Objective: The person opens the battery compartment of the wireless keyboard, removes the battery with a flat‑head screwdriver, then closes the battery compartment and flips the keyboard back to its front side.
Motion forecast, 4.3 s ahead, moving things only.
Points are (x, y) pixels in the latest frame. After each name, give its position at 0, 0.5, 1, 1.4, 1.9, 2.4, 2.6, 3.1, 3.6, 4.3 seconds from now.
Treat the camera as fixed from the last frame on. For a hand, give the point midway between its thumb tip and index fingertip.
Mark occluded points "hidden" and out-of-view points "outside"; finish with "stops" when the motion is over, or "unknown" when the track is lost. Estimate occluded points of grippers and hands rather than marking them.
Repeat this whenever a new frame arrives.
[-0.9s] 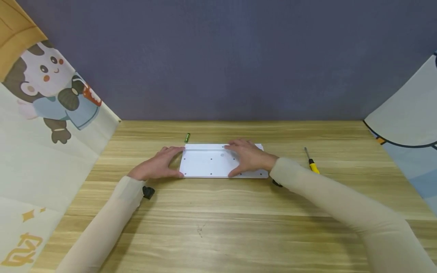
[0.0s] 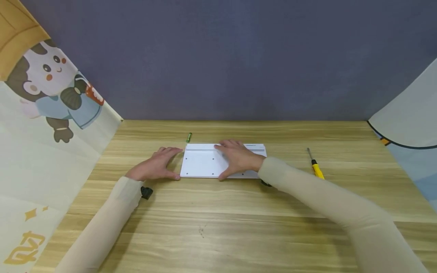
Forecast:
white wireless keyboard: (225, 161) (225, 161) (225, 161) (224, 160) (224, 159) (224, 156) (224, 153) (224, 150) (223, 146) (221, 142)
left hand: (182, 165) (182, 164) (183, 164) (183, 164) (182, 161) (182, 154) (182, 151) (182, 145) (184, 134) (187, 118)
right hand: (218, 162) (211, 162) (209, 162) (208, 162) (210, 160) (211, 155) (212, 153) (213, 148) (215, 143) (217, 137)

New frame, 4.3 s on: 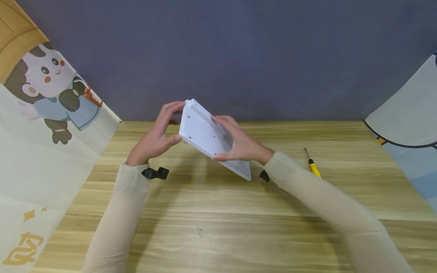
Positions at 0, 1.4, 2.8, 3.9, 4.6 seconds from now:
white wireless keyboard: (218, 142) (222, 136) (233, 136) (238, 137) (242, 137)
left hand: (183, 118) (216, 101) (233, 107) (242, 112) (247, 119)
right hand: (213, 137) (225, 127) (242, 112) (254, 105) (263, 103)

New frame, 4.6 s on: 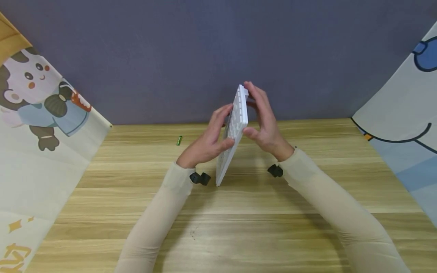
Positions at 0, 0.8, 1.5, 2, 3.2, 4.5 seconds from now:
white wireless keyboard: (231, 138) (239, 142) (245, 147) (242, 150) (220, 160) (218, 164)
left hand: (235, 120) (245, 135) (243, 149) (237, 155) (218, 162) (220, 167)
right hand: (250, 104) (270, 114) (281, 123) (281, 133) (261, 156) (260, 164)

